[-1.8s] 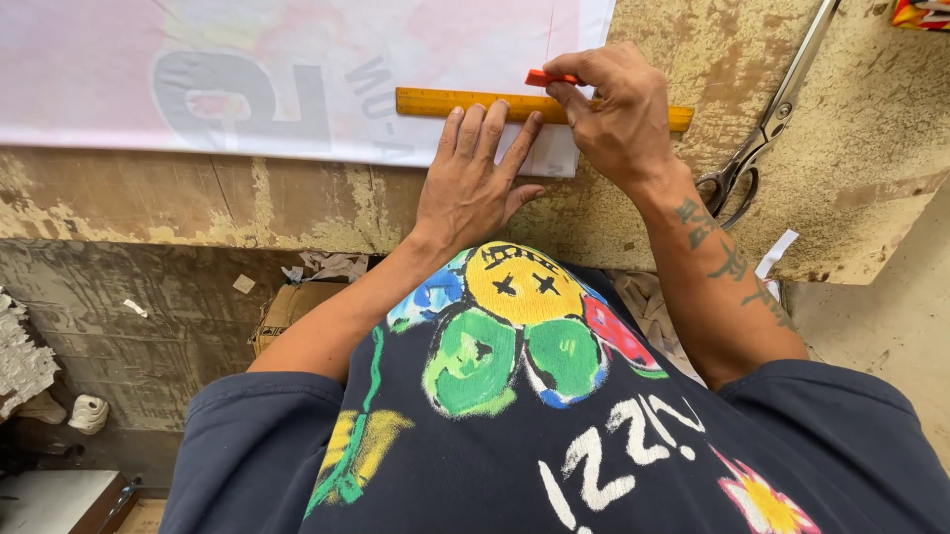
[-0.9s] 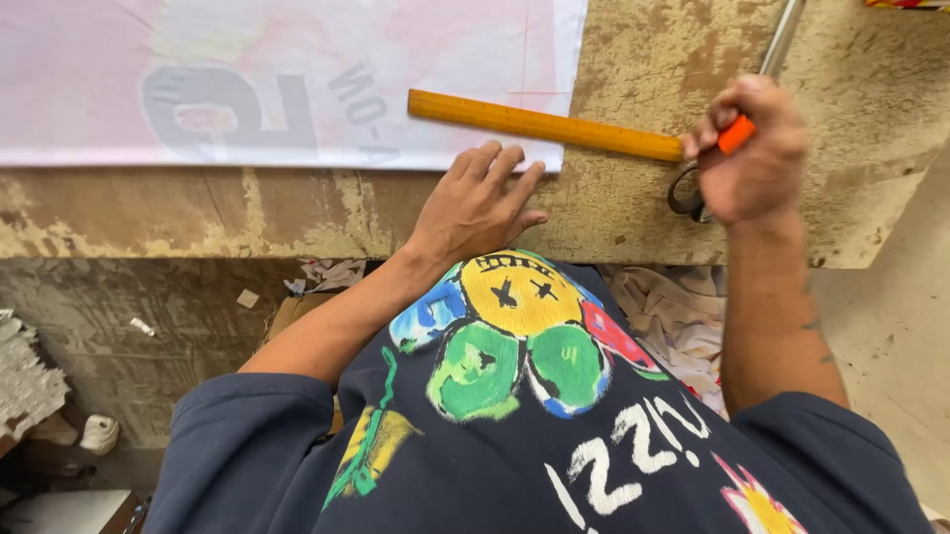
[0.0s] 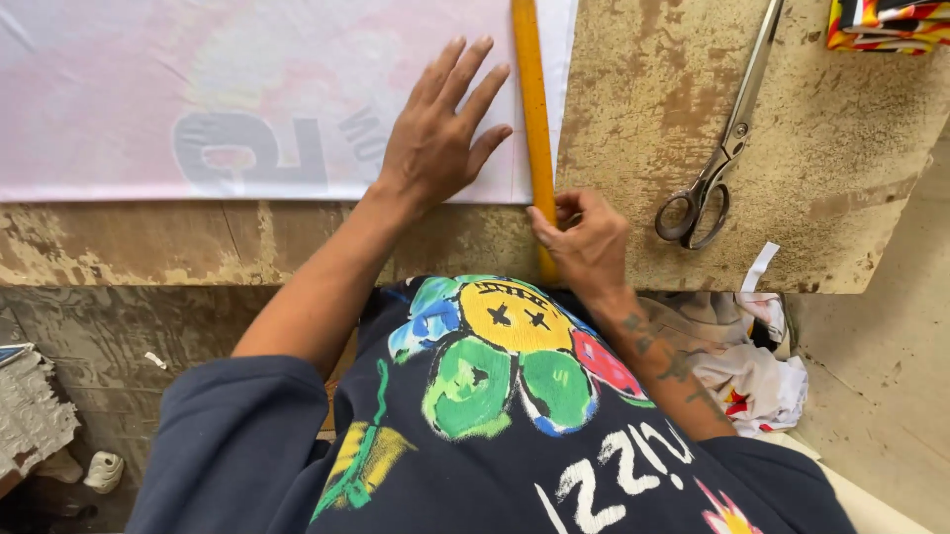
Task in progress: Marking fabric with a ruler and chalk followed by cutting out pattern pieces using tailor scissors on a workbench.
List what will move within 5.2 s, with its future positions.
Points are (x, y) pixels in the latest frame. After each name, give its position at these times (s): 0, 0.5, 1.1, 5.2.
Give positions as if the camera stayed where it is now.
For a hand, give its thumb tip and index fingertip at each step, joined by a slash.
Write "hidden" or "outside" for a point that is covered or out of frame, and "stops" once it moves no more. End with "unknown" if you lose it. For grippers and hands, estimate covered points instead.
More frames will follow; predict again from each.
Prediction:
yellow wooden ruler: (537, 126) (530, 126) (535, 127) (521, 153)
red tailor's chalk: (675, 168) (653, 170) (610, 158) (530, 287)
left hand: (514, 128)/(508, 70) (537, 151)/(536, 71) (538, 140)/(537, 61) unknown
right hand: (533, 211)/(558, 202) (636, 175)/(635, 166) (602, 160)/(607, 155) (497, 261)/(528, 249)

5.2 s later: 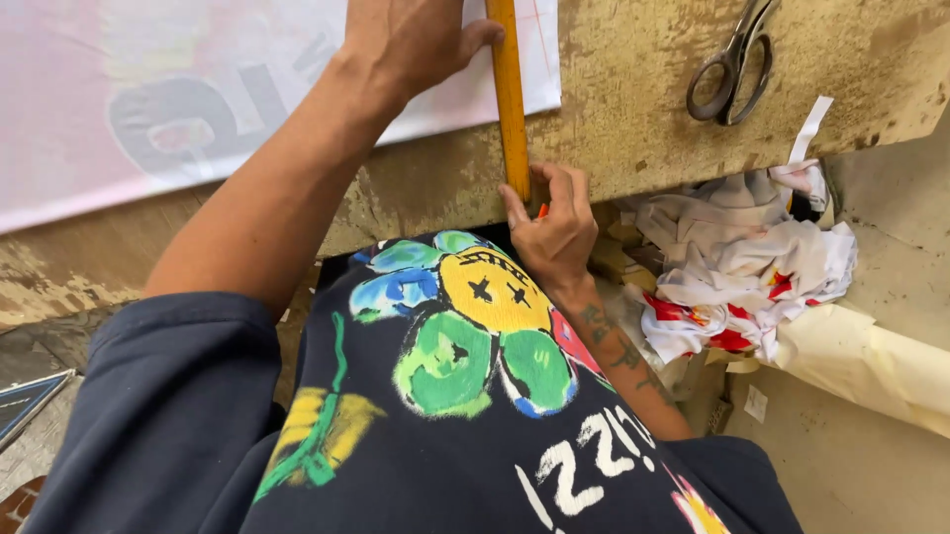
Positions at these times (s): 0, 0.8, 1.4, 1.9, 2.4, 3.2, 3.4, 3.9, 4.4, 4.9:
yellow wooden ruler: (505, 52) (490, 18) (315, 64) (294, 62) (297, 61) (311, 75) (349, 106) (400, 69) (430, 40) outside
red tailor's chalk: (543, 211) (525, 164) (379, 199) (400, 93) (403, 70) (408, 30) hidden hidden hidden hidden
folded white and pink printed fabric: (163, 59) (163, 59) (163, 59) (163, 59) (163, 59) (163, 59) (163, 59) (129, 22) (159, 83) (159, 83)
right hand: (502, 189)/(534, 168) (493, 147)/(518, 140) (345, 180)/(369, 171) (393, 88)/(410, 41) outside (393, 39)/(387, 13) (388, 197)/(425, 195) (499, 169)/(498, 142) (547, 23)/(545, 9) outside

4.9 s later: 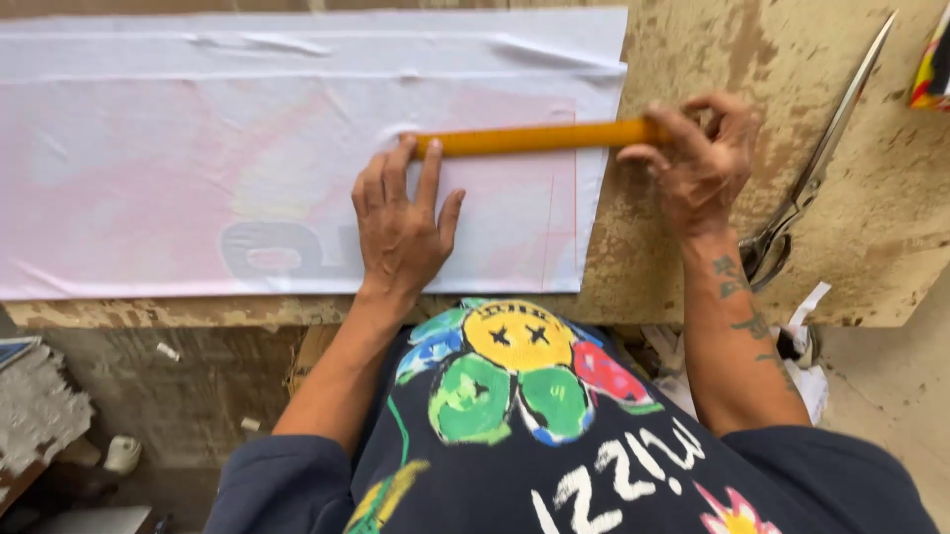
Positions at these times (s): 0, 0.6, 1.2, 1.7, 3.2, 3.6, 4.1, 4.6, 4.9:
yellow wooden ruler: (561, 136) (566, 120) (567, 125) (564, 126) (560, 132) (565, 151) (611, 126) (370, 156) (391, 145)
red tailor's chalk: hidden (718, 138) (694, 157) (692, 159) (422, 123) (801, 136) (689, 206) (489, 258) (525, 244)
left hand: (460, 187)/(437, 142) (491, 191)/(467, 136) (499, 201)/(471, 144) (505, 204)/(484, 148) (520, 210)/(477, 145) (528, 226)/(493, 157) (454, 240)/(437, 195) (379, 180)/(364, 112) (392, 173)/(395, 101)
right hand: (633, 139)/(660, 98) (637, 127)/(662, 99) (640, 120)/(662, 100) (638, 127)/(673, 94) (449, 116)/(440, 122) (796, 112)/(800, 107) (648, 207)/(661, 200) (458, 237)/(470, 232) (519, 228)/(517, 216)

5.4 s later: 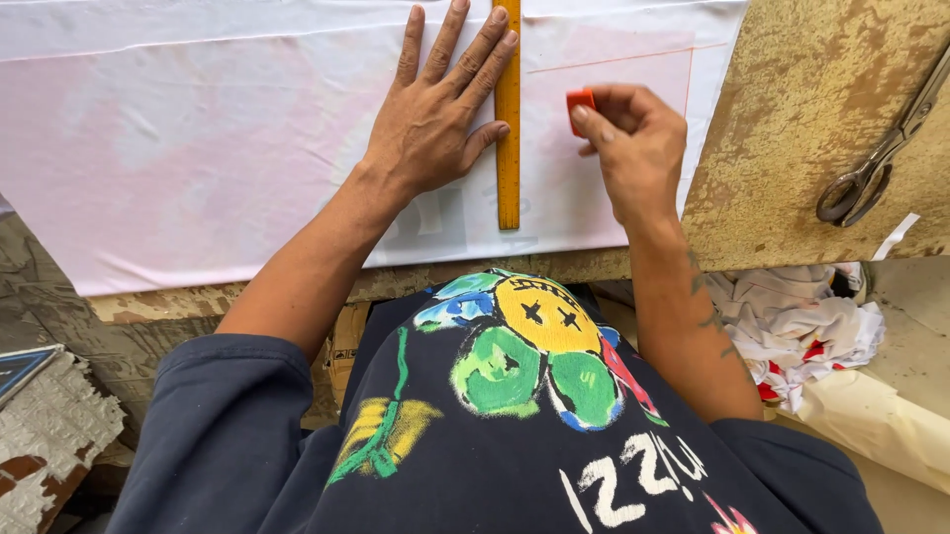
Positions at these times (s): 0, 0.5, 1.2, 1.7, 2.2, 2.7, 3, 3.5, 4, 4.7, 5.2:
yellow wooden ruler: (508, 86) (497, 77) outside outside outside outside stops
red tailor's chalk: (580, 110) (524, 4) (646, 250) outside outside (732, 35) (715, 90) (710, 99) (700, 98) (618, 107) (571, 78)
left hand: (513, 124)/(515, 34) (501, 127)/(507, 35) (566, 79)/outside (633, 185)/(628, 158) (715, 236)/(671, 205) (771, 196)/(744, 177) (799, 147)/(771, 113) (802, 137)/(771, 100) (794, 148)/(777, 104) (784, 138)/(764, 96) (786, 137)/(763, 98)
right hand: (571, 111)/(583, 93) outside/(523, 3) (643, 245)/(651, 242) (752, 24)/(759, 8) outside (746, 61)/(734, 40) (719, 114)/(720, 104) (716, 115)/(712, 108) (704, 110)/(702, 99) (620, 122)/(628, 117) (558, 91)/(586, 88)

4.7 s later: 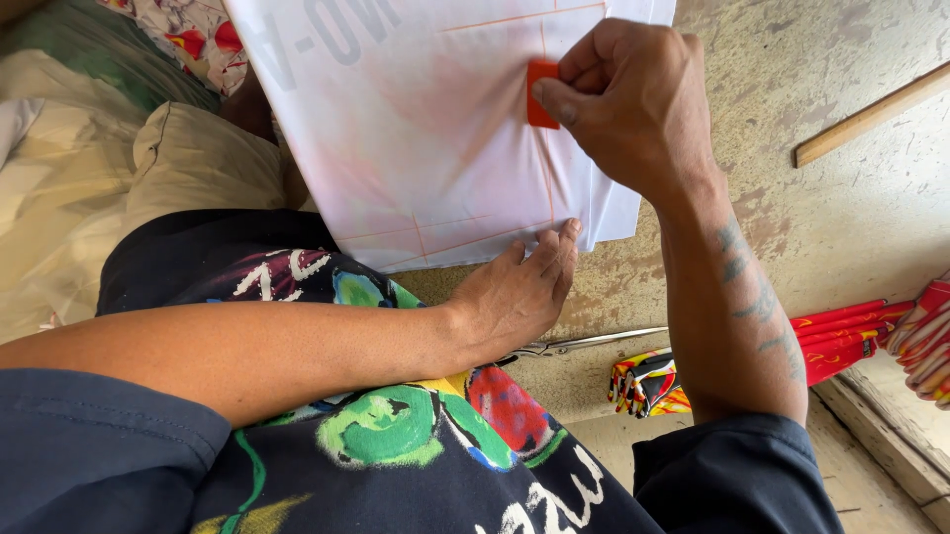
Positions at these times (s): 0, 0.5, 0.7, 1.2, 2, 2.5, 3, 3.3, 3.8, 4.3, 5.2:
red tailor's chalk: (543, 93) (575, 11) (580, 52) (591, 144) (546, 112) (559, 40) outside (784, 119) stops
metal tailor scissors: (557, 347) (557, 347) (557, 347) (557, 347) (557, 347) (557, 347) (557, 347) (557, 347) (555, 346) (469, 362) (160, 189)
left hand: (540, 278)/(574, 241) (541, 279)/(573, 241) (545, 280)/(571, 241) (536, 286)/(580, 242) (537, 275)/(573, 236) (542, 273)/(573, 238) (544, 273)/(576, 237) (570, 261)/(605, 227) (492, 92)/(542, 62) unknown
right hand: (552, 90)/(564, 96) outside/(602, 14) outside (594, 153)/(606, 148) (546, 123)/(562, 129) (548, 35)/(577, 60) outside (818, 177)/(797, 186) (479, 342)/(519, 358) (426, 337)/(454, 373) outside/(122, 226)

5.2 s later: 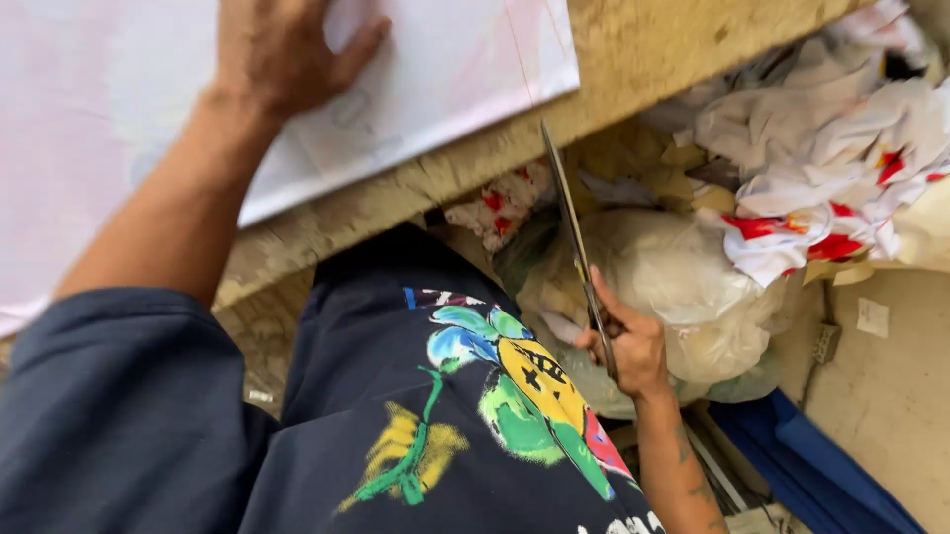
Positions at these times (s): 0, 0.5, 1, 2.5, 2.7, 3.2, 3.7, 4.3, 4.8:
metal tailor scissors: (579, 252) (573, 225) (569, 225) (511, 207) (496, 204) (452, 181) (429, 168) (435, 117) (553, 247)
right hand: (587, 334)/(601, 275) (565, 298)/(587, 233) (562, 285)/(582, 222) (463, 264)/(521, 209) (448, 242)/(515, 198) (391, 214)/(466, 184) (355, 185)/(440, 173) (358, 123)/(438, 121) (487, 283)/(567, 253)

